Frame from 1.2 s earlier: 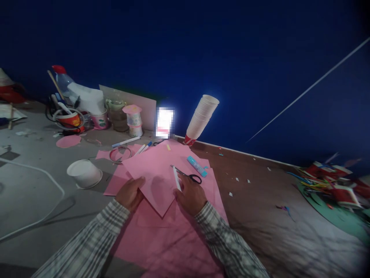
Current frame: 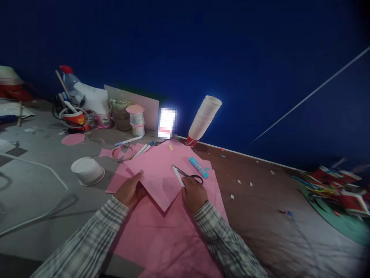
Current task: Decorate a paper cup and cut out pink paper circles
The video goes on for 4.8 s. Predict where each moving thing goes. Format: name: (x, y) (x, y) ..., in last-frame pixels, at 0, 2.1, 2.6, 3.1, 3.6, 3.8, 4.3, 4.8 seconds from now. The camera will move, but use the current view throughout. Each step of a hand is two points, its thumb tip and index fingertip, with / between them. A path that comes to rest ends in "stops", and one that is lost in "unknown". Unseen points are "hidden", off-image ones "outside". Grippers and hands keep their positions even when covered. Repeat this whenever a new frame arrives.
white marker with teal cap: (180, 179) (191, 174) (188, 172) (182, 178) (186, 176) (186, 175) (184, 175) (185, 178)
right hand: (184, 188)/(181, 181) (192, 173)/(186, 166) (187, 174)/(184, 169) (178, 181)/(177, 176) (184, 176)/(183, 174) (186, 175)/(181, 171) stops

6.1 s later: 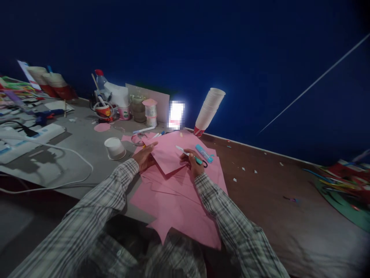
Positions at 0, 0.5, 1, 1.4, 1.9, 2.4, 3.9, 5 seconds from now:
white marker with teal cap: (190, 155) (189, 156) (188, 155) (188, 154) (188, 154) (190, 155) (181, 157) (181, 159)
left hand: (154, 146)/(157, 143) (154, 145)/(157, 143) (153, 144)/(158, 142) (155, 146)/(160, 145) (156, 147)/(159, 146) (154, 146)/(159, 147) (155, 156)/(157, 145) (155, 161)/(158, 157)
right hand: (189, 153)/(184, 152) (189, 153)/(184, 152) (188, 154)/(183, 151) (189, 154)/(184, 151) (189, 153)/(184, 151) (190, 153)/(186, 151) (177, 157)/(176, 158) (177, 157)/(176, 162)

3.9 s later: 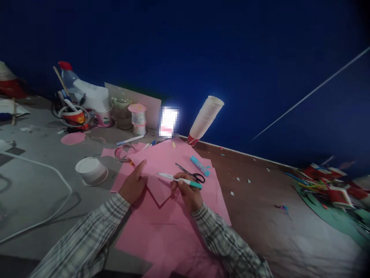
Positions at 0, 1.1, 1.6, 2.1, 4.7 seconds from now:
white marker with teal cap: (180, 180) (179, 180) (178, 181) (178, 180) (194, 209)
left hand: (148, 176)/(149, 160) (147, 180)/(150, 174) (146, 180)/(151, 174) stops
right hand: (176, 181)/(174, 180) (175, 178)/(173, 182) (174, 179)/(173, 185) (174, 179)/(173, 185) (193, 209)/(184, 201)

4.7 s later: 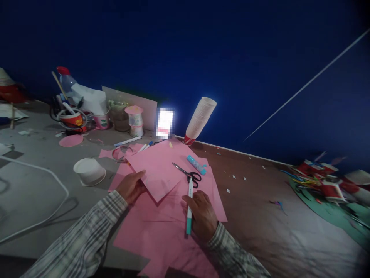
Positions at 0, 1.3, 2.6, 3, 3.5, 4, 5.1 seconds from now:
white marker with teal cap: (190, 205) (193, 169) (175, 172) (172, 169) (175, 172) (178, 165) (167, 175)
black-handled scissors: (188, 174) (185, 168) (196, 165) stops
light blue glue stick: (197, 164) (192, 164) (192, 156) stops
left hand: (147, 170)/(149, 171) (135, 169)/(137, 166) (162, 178)/(163, 173) (173, 183)/(173, 180) (173, 182)/(171, 188) (161, 176)/(163, 167) (155, 167)/(154, 170)
right hand: (188, 205)/(180, 198) (192, 174)/(189, 165) (176, 177)/(168, 166) (171, 180)/(163, 163) (171, 174)/(164, 178) (179, 169)/(174, 165) (172, 177)/(170, 175)

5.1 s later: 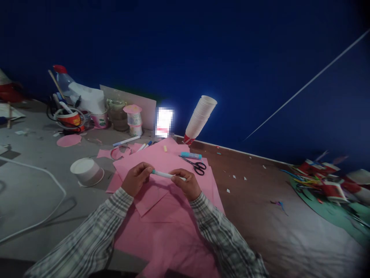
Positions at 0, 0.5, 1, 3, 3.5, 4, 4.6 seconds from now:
pink paper sheet: (151, 171) (151, 171) (151, 171) (148, 170) (151, 170) (151, 174) (152, 185)
white marker with teal cap: (166, 175) (164, 178) (163, 170) (154, 141) stops
left hand: (153, 167)/(153, 170) (152, 168)/(154, 175) (143, 163)/(147, 160) (142, 172)/(143, 170) (142, 175)/(146, 171) (143, 170)/(149, 167) (141, 170)/(146, 169)
right hand: (171, 177)/(169, 176) (166, 180)/(164, 180) (172, 173)/(168, 172) (201, 171)/(195, 165) stops

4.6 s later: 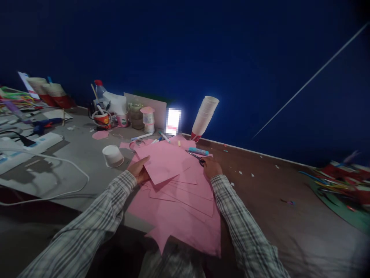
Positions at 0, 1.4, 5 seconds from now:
black-handled scissors: (199, 160) (204, 158) (170, 187)
left hand: (152, 157)/(157, 157) (157, 166)/(160, 162) unknown
right hand: (204, 163)/(201, 159) (204, 161)/(201, 156) (173, 186)/(162, 194)

